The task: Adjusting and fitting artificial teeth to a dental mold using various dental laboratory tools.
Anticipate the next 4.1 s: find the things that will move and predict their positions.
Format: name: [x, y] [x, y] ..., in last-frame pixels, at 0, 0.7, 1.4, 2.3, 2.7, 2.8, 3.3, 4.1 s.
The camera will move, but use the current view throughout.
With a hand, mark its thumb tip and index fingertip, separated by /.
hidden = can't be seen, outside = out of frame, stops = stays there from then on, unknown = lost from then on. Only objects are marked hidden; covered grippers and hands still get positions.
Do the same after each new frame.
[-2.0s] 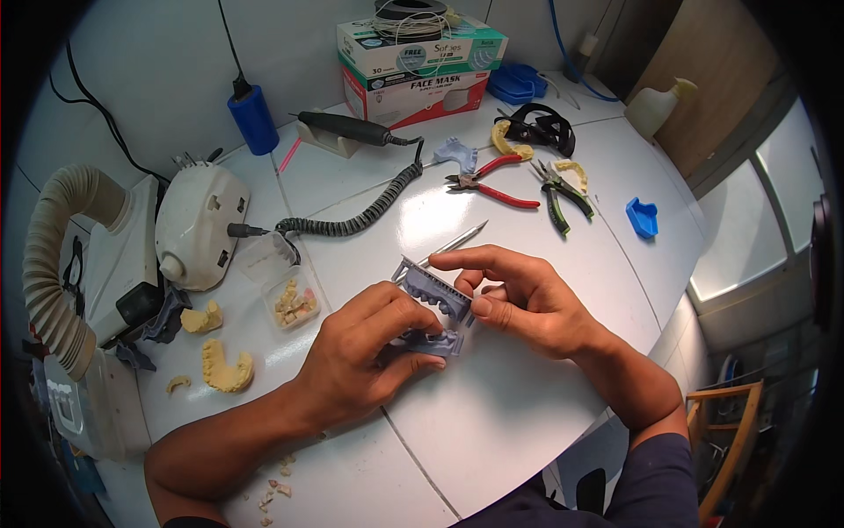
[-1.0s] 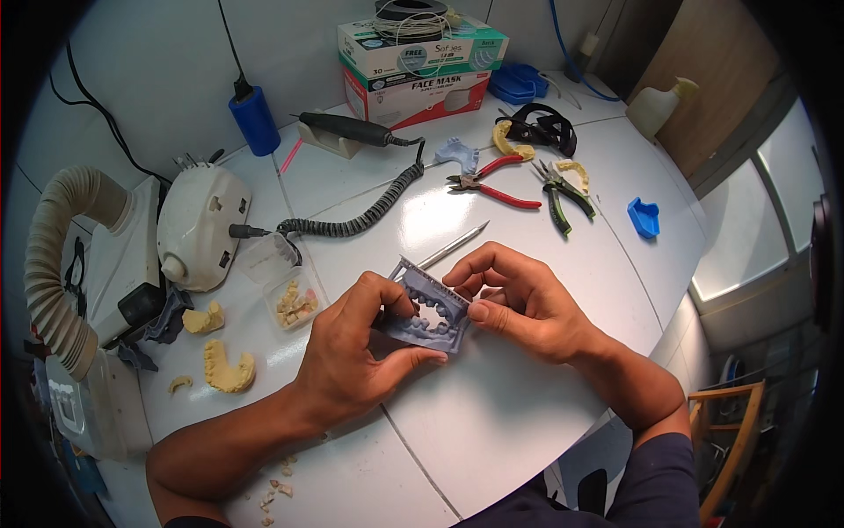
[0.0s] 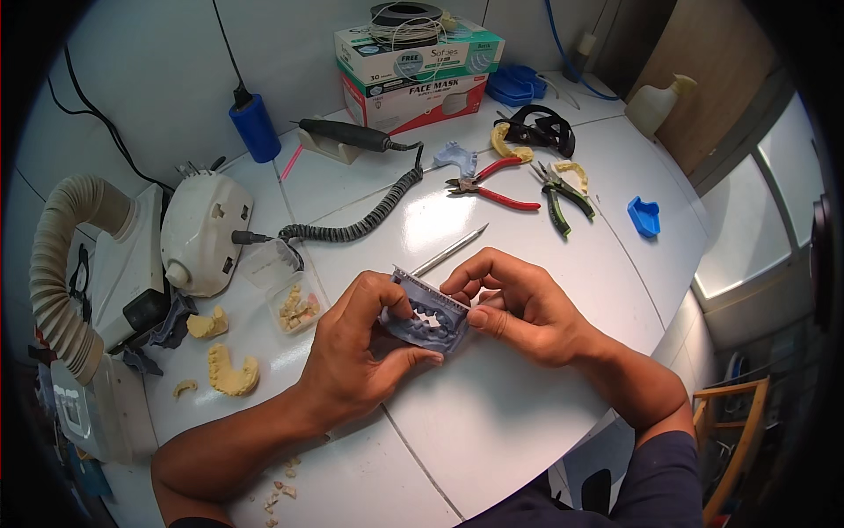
gray-purple upper dental model: [431, 298] [427, 302] [424, 301] [423, 299] [421, 306] [418, 303] [457, 268] [447, 290]
gray-purple lower dental model: [421, 334] [415, 328] [413, 326] [413, 323] [411, 333] [408, 330] [401, 340] [409, 336]
left hand: [434, 361]/[403, 304] [442, 361]/[403, 253] [432, 352]/[401, 268] [433, 348]/[399, 271] [426, 358]/[408, 265] [426, 358]/[412, 262] [415, 354]/[415, 281] [419, 357]/[417, 319]
right hand: [468, 319]/[446, 288] [470, 317]/[447, 289] [461, 350]/[437, 283] [459, 349]/[435, 274] [462, 323]/[439, 290] [462, 315]/[443, 296] [502, 269]/[480, 271] [493, 292]/[466, 289]

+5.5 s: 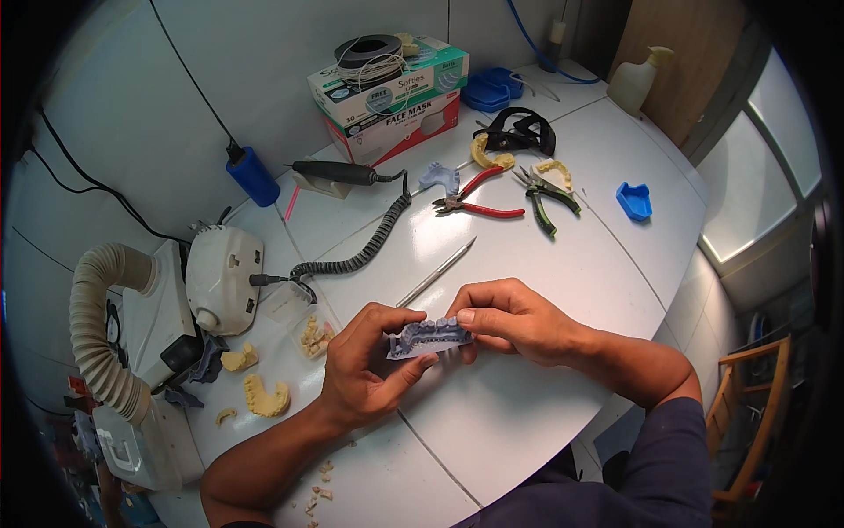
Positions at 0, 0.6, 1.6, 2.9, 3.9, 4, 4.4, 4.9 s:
gray-purple upper dental model: [430, 338] [430, 341] [452, 367] [426, 331] [427, 339] [427, 339] [430, 334] [419, 331]
left hand: [431, 357]/[420, 315] [434, 362]/[416, 323] [436, 376]/[449, 348] [422, 351]/[416, 314] [410, 349]/[414, 330] [408, 347]/[412, 331] [411, 352]/[419, 326] [419, 347]/[423, 312]
right hand: [458, 312]/[451, 334] [464, 314]/[446, 335] [466, 347]/[453, 329] [462, 331]/[456, 313] [462, 355]/[453, 339] [461, 356]/[453, 341] [463, 351]/[455, 333] [466, 338]/[454, 305]

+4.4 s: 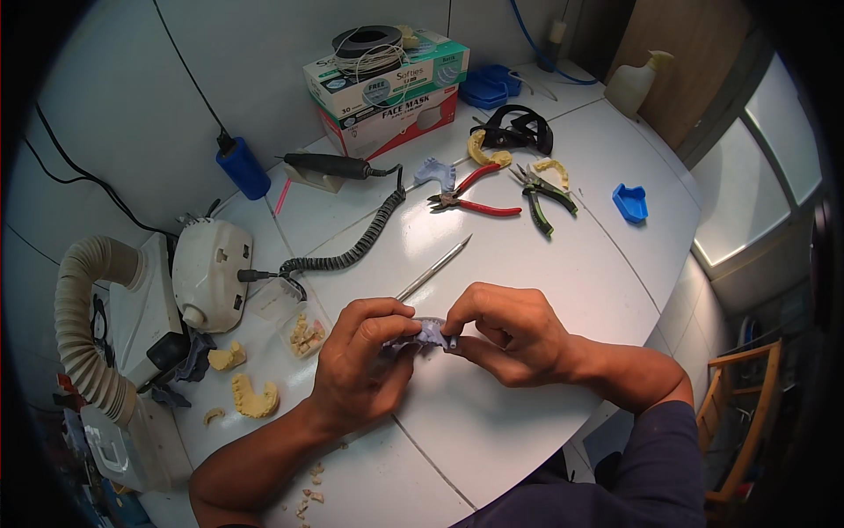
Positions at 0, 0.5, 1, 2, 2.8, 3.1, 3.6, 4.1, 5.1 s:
gray-purple upper dental model: [423, 334] [413, 330] [394, 312] [495, 417] [498, 412] [501, 410] [501, 411] [502, 409] [493, 394]
black rotary handpiece with coiled cord: [328, 165] [328, 165] [328, 165] [328, 165] [322, 163] [311, 165] [315, 170] [315, 170] [327, 157]
left hand: [403, 352]/[412, 326] [412, 347]/[417, 311] [401, 329]/[388, 292] [467, 414]/[505, 406] [469, 410]/[499, 403] [467, 408]/[500, 401] [471, 411]/[501, 401] [472, 412]/[502, 401] [454, 389]/[512, 387]
right hand: [457, 351]/[450, 333] [460, 338]/[449, 304] [507, 288]/[469, 258] [396, 306]/[391, 298] [340, 166]/[334, 151] [324, 170]/[311, 155] [247, 285]/[205, 273] [252, 282]/[195, 274] [357, 174]/[337, 137]

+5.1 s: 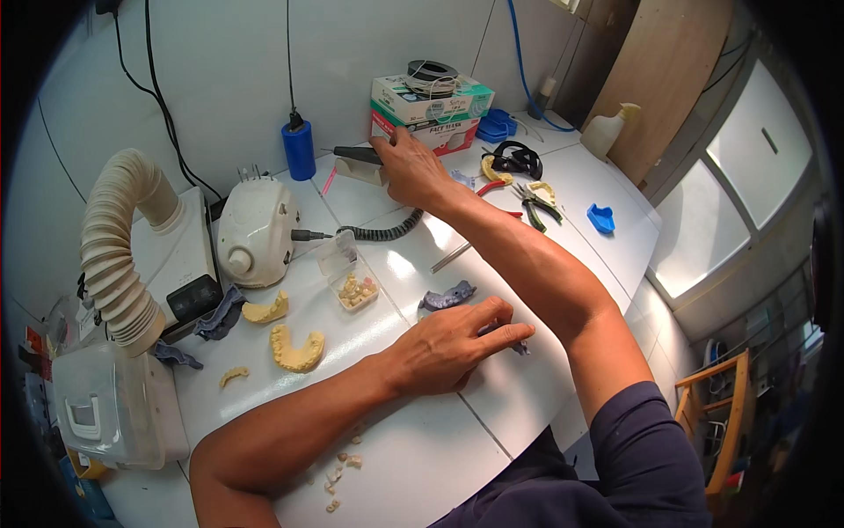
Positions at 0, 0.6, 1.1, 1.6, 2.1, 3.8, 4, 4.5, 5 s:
gray-purple upper dental model: [514, 343] [459, 315] [432, 306] [447, 306] [460, 307] [424, 273] [426, 275] [420, 274] [401, 264]
black rotary handpiece with coiled cord: [372, 156] [501, 180] [515, 182] [519, 189] [509, 196] [508, 276] [506, 275] [511, 299] [483, 277]
left hand: [477, 348]/[533, 329] [436, 324]/[476, 305] [424, 306]/[460, 285] [438, 311]/[470, 288] [448, 322]/[478, 296] [434, 279]/[435, 261] [435, 277]/[436, 260] [433, 275]/[430, 259] [414, 261]/[413, 244]
right hand: [389, 177]/[376, 143] [471, 186]/[488, 161] [460, 192]/[478, 159] [470, 198]/[480, 165] [478, 212]/[482, 174] [483, 316]/[487, 271] [482, 318]/[485, 272] [479, 324]/[490, 291] [463, 280]/[474, 271]

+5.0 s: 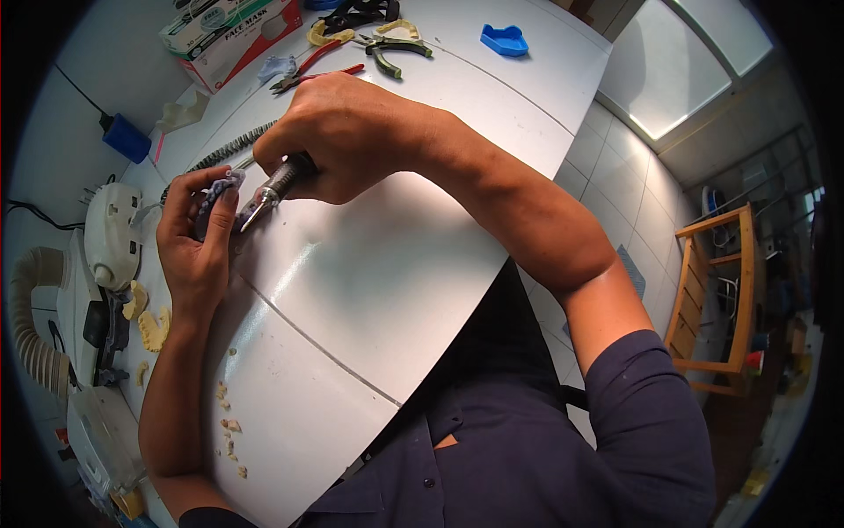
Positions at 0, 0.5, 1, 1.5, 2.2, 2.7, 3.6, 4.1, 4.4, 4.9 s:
gray-purple upper dental model: [215, 201] [214, 199] [213, 188] [216, 194] [214, 228] [205, 246] [187, 200] [218, 194] stops
black rotary handpiece with coiled cord: [286, 177] [301, 205] [342, 150] [295, 120] [323, 121] [315, 123] [276, 129] [306, 126] stops
left hand: [226, 191]/[222, 172] [227, 190]/[224, 172] [218, 184]/[216, 156] [220, 191]/[219, 163] [225, 227]/[217, 196] [211, 252]/[205, 224] [187, 199]/[194, 176] [221, 189]/[224, 166] stops
right hand: [288, 185]/[293, 169] [306, 222]/[308, 189] [348, 163]/[338, 152] [295, 130]/[307, 118] [326, 132]/[316, 114] [316, 137]/[305, 116] [282, 141]/[285, 125] [308, 139]/[294, 121] stops

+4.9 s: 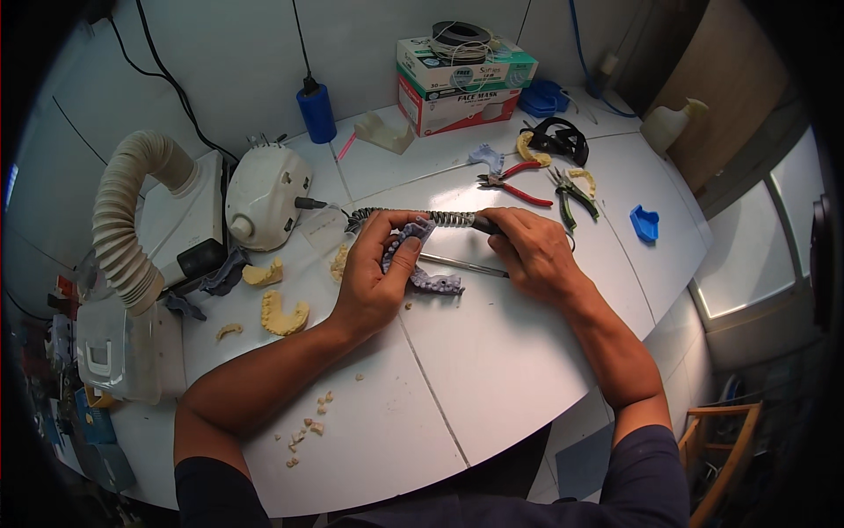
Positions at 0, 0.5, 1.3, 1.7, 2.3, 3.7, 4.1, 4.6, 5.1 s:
gray-purple upper dental model: [406, 240] [405, 246] [410, 246] [411, 242] [396, 232] [415, 240] [410, 248] [414, 250] [415, 258]
black rotary handpiece with coiled cord: [493, 227] [496, 243] [500, 249] [499, 250] [513, 234] [509, 231] [499, 249] [490, 255] [492, 260]
left hand: [413, 240]/[421, 221] [415, 247]/[419, 226] [419, 245]/[429, 220] [401, 239]/[421, 226] [391, 231]/[406, 204] [415, 243]/[415, 217] [422, 249]/[429, 228] [425, 248]/[434, 232] [425, 256]/[437, 238]
right hand: [491, 239]/[485, 217] [483, 250]/[498, 244] [483, 257]/[504, 253] [484, 259]/[504, 255] [495, 243]/[504, 230] [495, 240]/[506, 230] [483, 259]/[504, 252] [475, 264]/[494, 260] [472, 273]/[498, 265]

